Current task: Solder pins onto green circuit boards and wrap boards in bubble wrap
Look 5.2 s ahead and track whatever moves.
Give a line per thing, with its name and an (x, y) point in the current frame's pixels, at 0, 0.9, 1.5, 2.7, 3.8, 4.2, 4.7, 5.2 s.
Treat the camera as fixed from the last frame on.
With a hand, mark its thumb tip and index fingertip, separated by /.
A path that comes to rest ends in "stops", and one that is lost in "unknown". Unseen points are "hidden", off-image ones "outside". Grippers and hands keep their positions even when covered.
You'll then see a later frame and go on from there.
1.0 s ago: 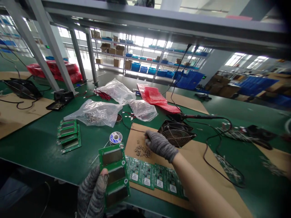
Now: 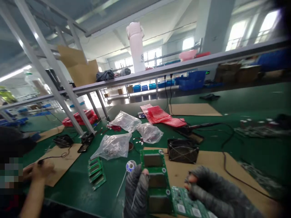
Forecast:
green circuit board panel with three displays: (156, 181) (167, 176) (168, 175) (170, 175) (165, 171) (165, 171) stops
length of solder wire: (141, 216) (153, 207) (155, 208) (161, 203) (159, 204) (159, 203) (162, 209) (160, 205)
left hand: (143, 177)/(143, 171) (154, 180)/(150, 169) (157, 181)/(152, 170) (163, 178)/(161, 172) (159, 176)/(158, 169) (158, 175)/(157, 169) (163, 183)/(159, 175) (160, 179)/(161, 172)

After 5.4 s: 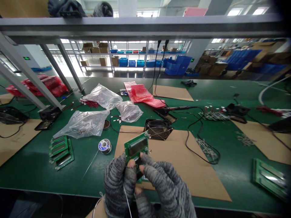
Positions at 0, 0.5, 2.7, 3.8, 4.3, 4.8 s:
green circuit board panel with three displays: (137, 159) (98, 151) hidden (135, 151) (134, 151) (137, 149)
length of solder wire: (127, 200) (78, 183) hidden (123, 185) (121, 185) (124, 186)
left hand: (132, 164)/(135, 158) (89, 153)/(85, 150) unknown
right hand: (141, 187)/(143, 168) (151, 154)/(148, 139) (136, 155)/(138, 154) (143, 157)/(144, 160) (144, 156)/(144, 158) (147, 155)/(146, 156)

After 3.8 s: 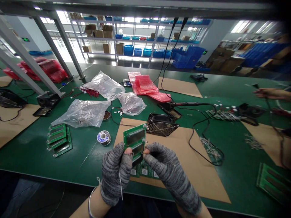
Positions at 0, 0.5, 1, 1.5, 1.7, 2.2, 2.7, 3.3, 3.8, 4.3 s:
green circuit board panel with three displays: (135, 147) (135, 147) (138, 145) (143, 147) (150, 152) (160, 155) (175, 164) (199, 174) (195, 177) (192, 176)
length of solder wire: (121, 183) (118, 183) (122, 184) (124, 185) (136, 196) (133, 177) (147, 192) hidden hidden hidden
left hand: (127, 151)/(126, 144) (126, 152)/(125, 144) (130, 151)/(128, 143) (132, 154)/(129, 143) (140, 160)/(141, 149) (144, 156)/(154, 149) (162, 165)/(157, 151) (188, 178)/(193, 172) (193, 181)/(198, 177) (161, 175)/(163, 162)
right hand: (144, 154)/(144, 156) (145, 153)/(145, 154) (149, 152)/(147, 152) (158, 156)/(156, 157) (160, 156)/(159, 157) (181, 166)/(180, 161) (196, 179)/(188, 167) (254, 189)/(233, 175) (234, 189)/(231, 182) (206, 185)/(203, 169)

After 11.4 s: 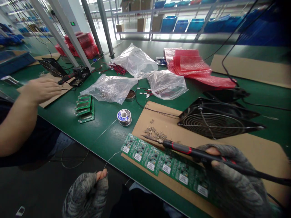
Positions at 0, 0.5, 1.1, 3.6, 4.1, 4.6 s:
black and red soldering iron: hidden (205, 161) (205, 161) (231, 174) (228, 177) (227, 177)
length of solder wire: (110, 159) (125, 171) (124, 170) (134, 174) (137, 176) (137, 176)
left hand: (104, 174)/(100, 177) (116, 184)/(113, 187) (116, 185)/(115, 188) (126, 187)/(125, 190) (130, 190)/(131, 193) (130, 193)/(127, 194)

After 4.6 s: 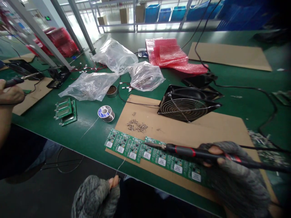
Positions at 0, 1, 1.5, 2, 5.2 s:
black and red soldering iron: (192, 153) (205, 151) (214, 157) (213, 156) (269, 182)
length of solder wire: (120, 167) (116, 161) (134, 165) (136, 163) (169, 174)
left hand: (112, 183)/(108, 184) (111, 176)/(108, 181) (127, 176)/(127, 181) (131, 175)/(132, 178) (159, 183)/(163, 184)
right hand: (214, 158)/(213, 152) (241, 162)/(241, 154) (245, 166)/(244, 158) (244, 166)/(242, 157) outside

